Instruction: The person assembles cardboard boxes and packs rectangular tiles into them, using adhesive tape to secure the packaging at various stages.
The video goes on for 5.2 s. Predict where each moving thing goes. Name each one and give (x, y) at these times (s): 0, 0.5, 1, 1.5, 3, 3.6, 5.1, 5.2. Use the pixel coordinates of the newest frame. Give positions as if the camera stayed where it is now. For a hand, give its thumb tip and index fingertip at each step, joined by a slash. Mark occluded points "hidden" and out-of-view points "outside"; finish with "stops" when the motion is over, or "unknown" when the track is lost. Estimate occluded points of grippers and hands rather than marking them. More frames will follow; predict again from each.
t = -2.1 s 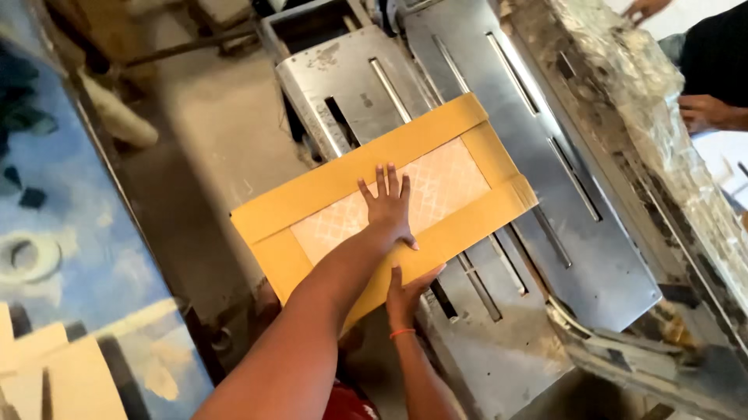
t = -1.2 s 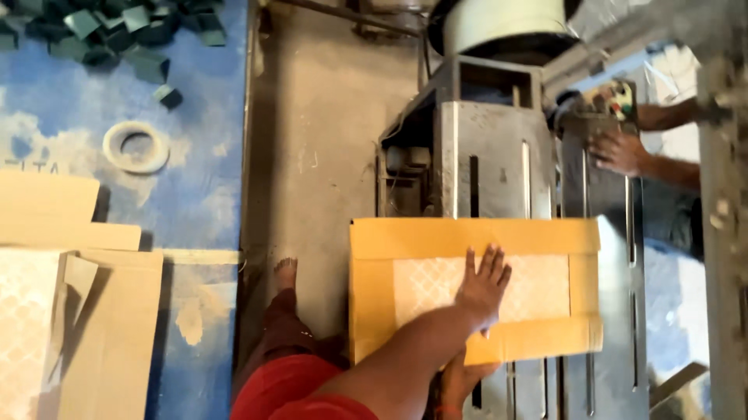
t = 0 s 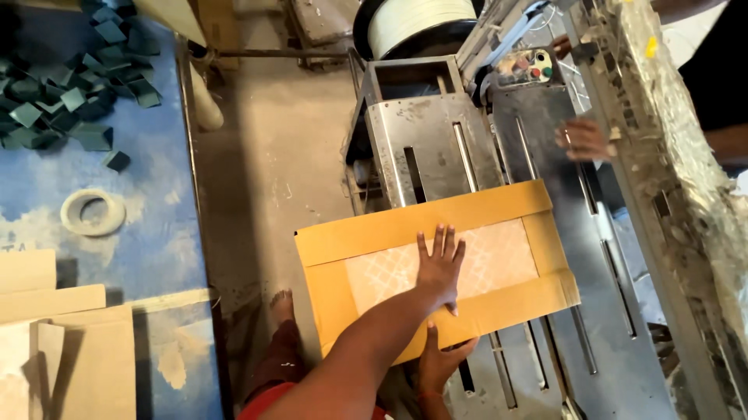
yellow cardboard box with tiles: (438, 268) (442, 273) (445, 276) (448, 274) (458, 261) (468, 266) (462, 259) (459, 256)
right hand: (432, 323)/(473, 333) (427, 329)/(472, 341) (427, 332)/(475, 343) (439, 337)/(478, 337) (440, 326)/(479, 326) stops

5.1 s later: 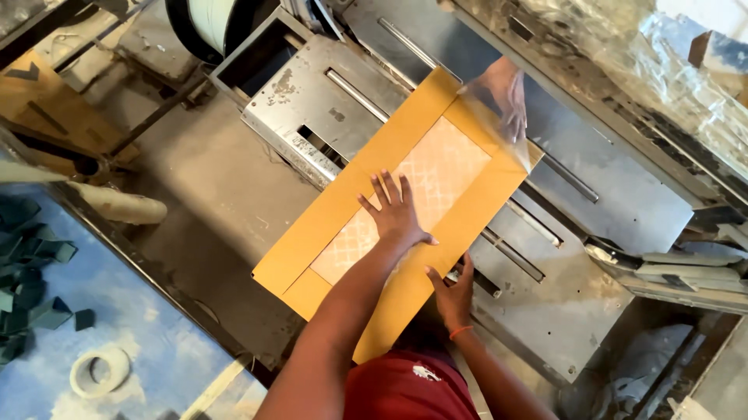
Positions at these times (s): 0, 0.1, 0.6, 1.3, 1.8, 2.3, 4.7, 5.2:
yellow cardboard box with tiles: (400, 204) (394, 203) (343, 229) (207, 210) stops
yellow cardboard box with tiles: outside outside outside outside outside outside (250, 379) (248, 328)
left hand: (434, 246)/(400, 175) (433, 244)/(397, 174) (401, 248)/(376, 181) outside outside outside outside (89, 385)/(120, 371)
right hand: (427, 269)/(463, 250) (426, 268)/(461, 248) (399, 272)/(424, 253) outside/(148, 387) outside outside (293, 371)/(299, 313) (310, 322)/(339, 273)

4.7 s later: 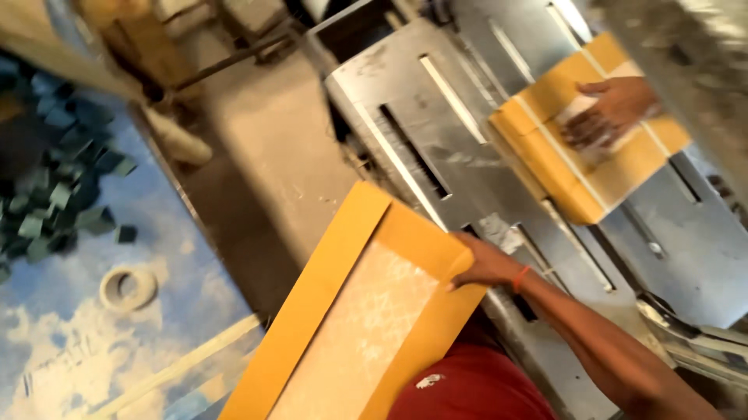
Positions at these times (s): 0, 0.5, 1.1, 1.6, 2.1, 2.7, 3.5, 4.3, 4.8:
yellow cardboard box with tiles: (351, 321) (352, 265) (378, 221) (381, 200) (405, 186) (415, 171) (418, 168) (424, 189) (496, 180)
left hand: (244, 394)/(247, 380) (228, 288)/(246, 285) (247, 250)/(258, 254) (260, 226)/(235, 212) (393, 147)/(381, 116) (455, 203)/(424, 140) (457, 203)/(428, 137) (325, 240)/(309, 243) (394, 210)/(371, 220)
right hand: (452, 289)/(451, 239) (452, 253)/(480, 212) (458, 212)/(498, 213) (461, 190)/(501, 192) (483, 181)/(526, 183) (510, 105)/(575, 76) (618, 70)/outside (627, 44)/outside (707, 98)/(717, 92)

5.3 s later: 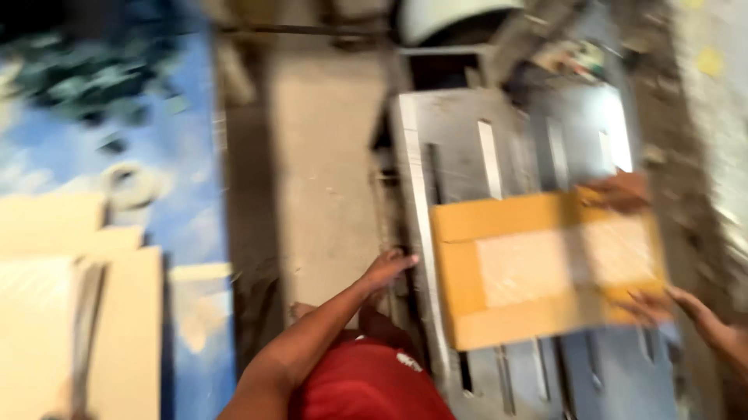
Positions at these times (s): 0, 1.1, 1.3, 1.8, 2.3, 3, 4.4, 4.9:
yellow cardboard box with tiles: (64, 321) (64, 321) (64, 321) (64, 321) (64, 321) (64, 321) outside outside
dark green corner protector: hidden (196, 166) (209, 225) (241, 412) outside outside outside hidden
dark green corner protector: hidden (278, 162) (296, 260) (196, 254) (205, 259) (195, 266) (174, 284) hidden
left hand: (415, 253)/(392, 245) (196, 177)/(197, 175) (204, 231)/(205, 218) (230, 413)/(241, 381) outside outside outside outside

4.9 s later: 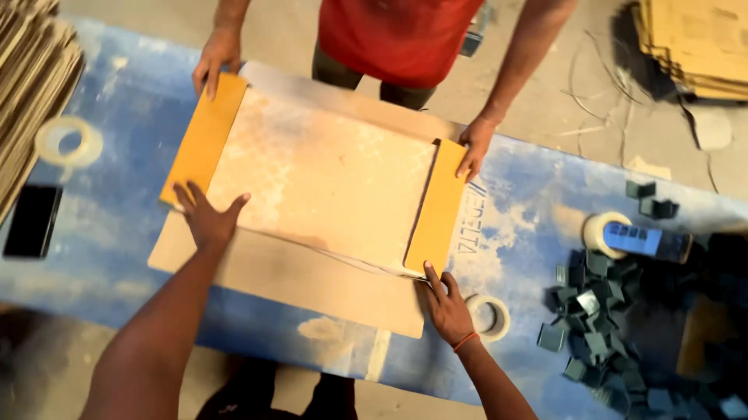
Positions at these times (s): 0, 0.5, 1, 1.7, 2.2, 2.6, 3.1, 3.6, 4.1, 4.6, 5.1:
yellow cardboard box with tiles: (321, 181) (336, 187) (342, 224) (394, 349) outside outside outside outside outside outside outside
left hand: (249, 197)/(184, 181) (224, 278)/(217, 215) (231, 207)/(215, 185) unknown
right hand: (433, 298)/(423, 281) (430, 283)/(432, 269) (430, 293)/(465, 275) (421, 416)/(446, 393) outside outside outside outside outside outside outside

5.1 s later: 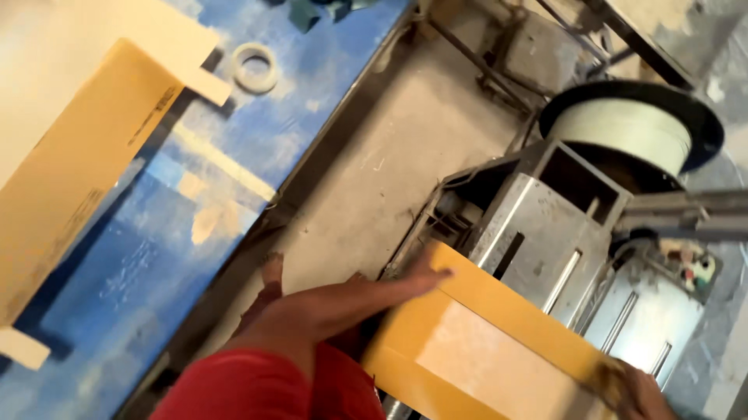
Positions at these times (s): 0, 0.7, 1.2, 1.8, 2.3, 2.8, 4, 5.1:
unfolded cardboard box: (82, 140) (82, 140) (82, 140) (82, 140) (82, 140) (135, 211) (126, 195) (126, 195)
dark green corner protector: hidden hidden hidden (301, 47) (95, 277) (138, 340) (93, 348) (96, 351)
dark green corner protector: hidden hidden (416, 4) (342, 37) (238, 271) (182, 234) (222, 104) (211, 104)
left hand: (453, 273)/(433, 239) (391, 213)/(378, 202) (353, 163)/(337, 164) (283, 100)/(290, 101) (108, 274)/(107, 265) (137, 335)/(136, 330) (87, 354)/(95, 349) (88, 355)/(95, 350)
right hand: (610, 386)/(615, 357) (457, 150)/(463, 144) (407, 9)/(412, 4) (325, 46)/(329, 47) (220, 251)/(213, 256) (190, 236)/(179, 228) (223, 99)/(224, 102) (204, 98)/(214, 99)

